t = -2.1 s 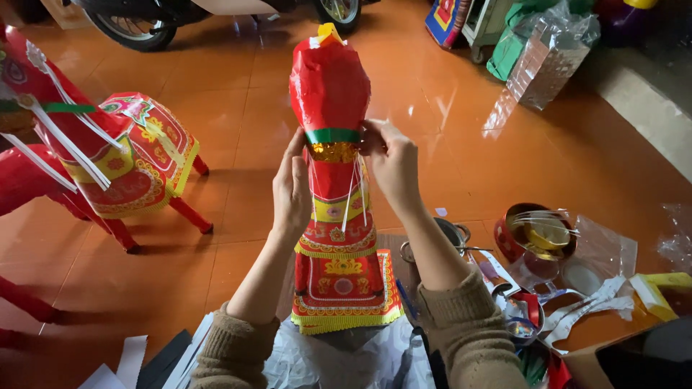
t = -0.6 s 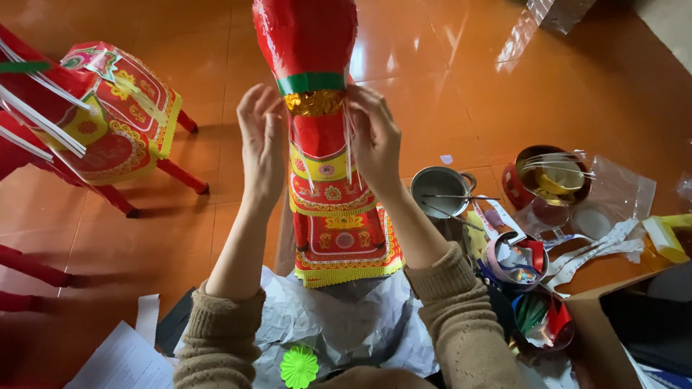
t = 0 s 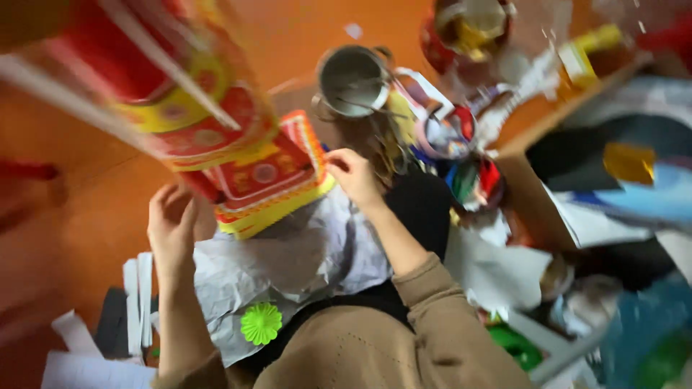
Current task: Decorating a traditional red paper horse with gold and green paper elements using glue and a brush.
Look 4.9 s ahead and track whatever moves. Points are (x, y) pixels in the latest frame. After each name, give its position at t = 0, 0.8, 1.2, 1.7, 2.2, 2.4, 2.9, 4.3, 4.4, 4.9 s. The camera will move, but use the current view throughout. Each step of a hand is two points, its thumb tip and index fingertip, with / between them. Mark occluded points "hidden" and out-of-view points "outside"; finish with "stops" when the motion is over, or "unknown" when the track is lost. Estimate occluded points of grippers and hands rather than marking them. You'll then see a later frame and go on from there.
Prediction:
small gold paper rosette: hidden hidden hidden hidden (463, 187) (385, 200) (331, 192) (256, 182) (256, 171) (235, 185)
small gold paper rosette: hidden hidden hidden hidden (463, 187) (385, 200) (338, 186) (288, 126) (270, 155) (242, 188)
left hand: (194, 203)/(170, 185) (289, 209)/(292, 202) (296, 209)/(301, 202) (300, 211)/(301, 202) (341, 215)/(340, 217) (377, 197)/(381, 197) (325, 200)/(323, 191) (255, 188)/(253, 180) (257, 176)/(254, 165) (235, 193)/(235, 179)
right hand: (326, 167)/(324, 158) (512, 221)/(513, 216) (489, 193)/(489, 202) (490, 190)/(485, 191) (468, 189)/(470, 194) (393, 203)/(389, 202) (340, 192)/(340, 174) (296, 132)/(287, 122) (275, 153)/(261, 153) (250, 193)/(239, 195)

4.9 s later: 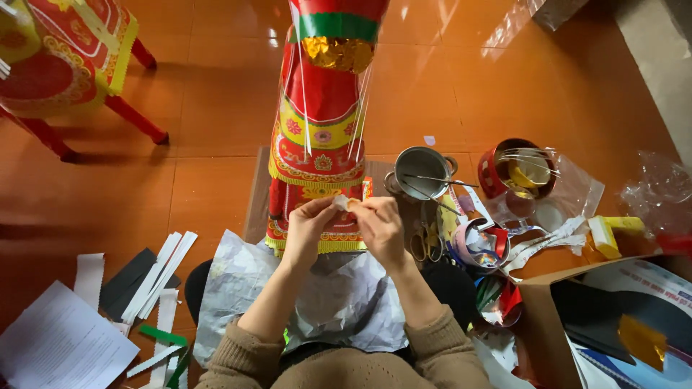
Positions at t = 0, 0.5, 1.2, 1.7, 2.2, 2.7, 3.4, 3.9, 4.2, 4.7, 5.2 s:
small gold paper rosette: (339, 201) (324, 188) (297, 14) (302, 13) hidden hidden hidden hidden hidden hidden hidden
small gold paper rosette: (353, 203) (343, 194) (392, 22) (390, 22) hidden hidden hidden hidden hidden hidden hidden
bunch of red and white paper pieces: (510, 299) (510, 299) (510, 299) (510, 299) (510, 299) (510, 299) (510, 299) (516, 298) (521, 299) (504, 303) (526, 302)
left hand: (338, 206)/(340, 197) (320, 192)/(318, 182) (296, 44)/(290, 8) (303, 55)/(301, 12) (313, 42)/(303, 21) (282, 216)/(282, 207) (340, 231)/(345, 222) (338, 234)/(343, 227) stops
right hand: (356, 209)/(349, 206) (351, 197)/(344, 196) (392, 30)/(395, 20) (388, 32)/(388, 20) (395, 43)/(402, 21) (473, 274)/(474, 275) (516, 372)/(513, 375) (479, 294)/(508, 293) (515, 320)/(516, 299) (473, 307)/(492, 291) (501, 315)/(525, 290)

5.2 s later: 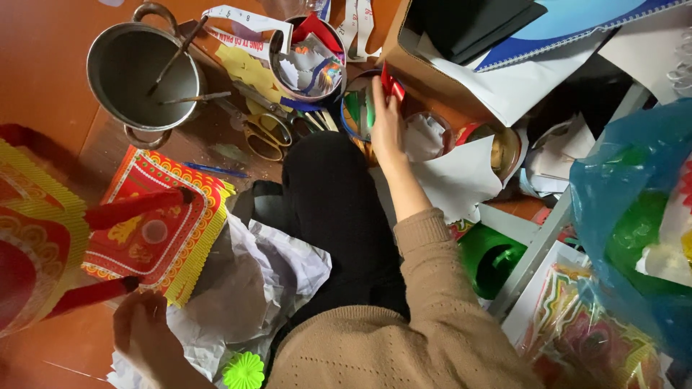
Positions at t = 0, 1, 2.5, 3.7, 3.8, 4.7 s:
left hand: (147, 308)/(141, 296) (149, 302)/(152, 294) (285, 220)/(285, 217) (271, 220)/(272, 218) (270, 226)/(271, 223) (207, 329)/(205, 325)
right hand: (383, 125)/(377, 77) (358, 96)/(358, 96) (306, 65)/(306, 41) (309, 35)/(306, 40) (319, 47)/(304, 34) (268, 130)/(260, 122)

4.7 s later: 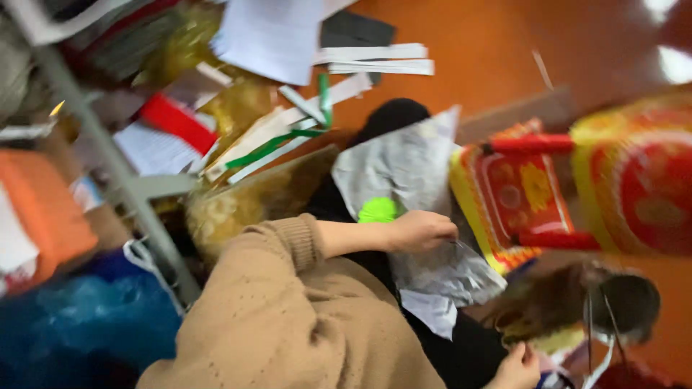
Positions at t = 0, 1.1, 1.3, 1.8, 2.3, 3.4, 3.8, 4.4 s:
left hand: (451, 239)/(453, 237) (395, 387)/(394, 385) outside outside outside outside outside outside
right hand: (523, 344)/(531, 343) outside outside outside outside outside outside outside

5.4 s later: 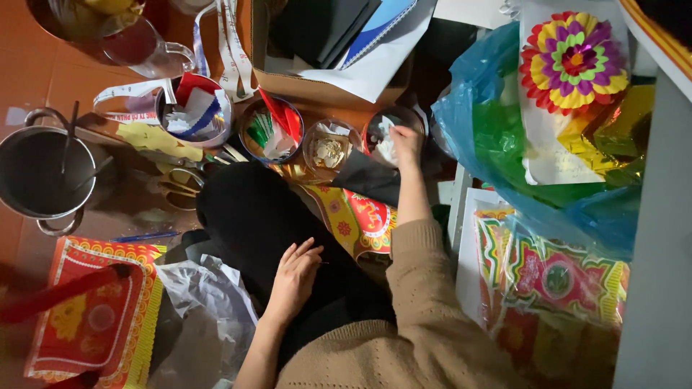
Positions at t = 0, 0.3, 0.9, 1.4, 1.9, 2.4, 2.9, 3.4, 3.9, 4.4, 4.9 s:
paper eye cutout: (388, 126) (391, 127) (401, 127) (372, 126) outside outside hidden hidden hidden hidden hidden
paper eye cutout: (388, 126) (391, 127) (401, 127) (372, 126) outside outside hidden hidden hidden hidden hidden
left hand: (315, 264)/(320, 263) (317, 264)/(319, 264) (320, 264)/(320, 265) (310, 277)/(310, 273) outside unknown
right hand: (389, 127)/(392, 126) (392, 129)/(397, 133) (399, 133)/(401, 126) (370, 137)/(374, 126) outside outside unknown

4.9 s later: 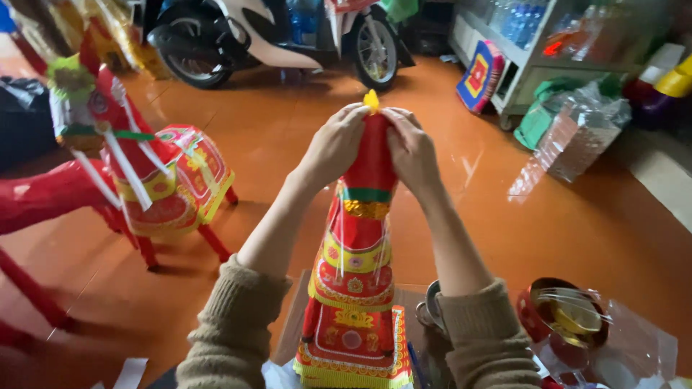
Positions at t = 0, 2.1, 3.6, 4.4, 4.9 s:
dark-handled glue brush: hidden (457, 316) (437, 191) (430, 168) (397, 147)
right hand: (388, 129)/(381, 111) (461, 333)/(448, 321) (457, 193)/(447, 187) (455, 196)/(456, 188) (406, 189)/(396, 176)

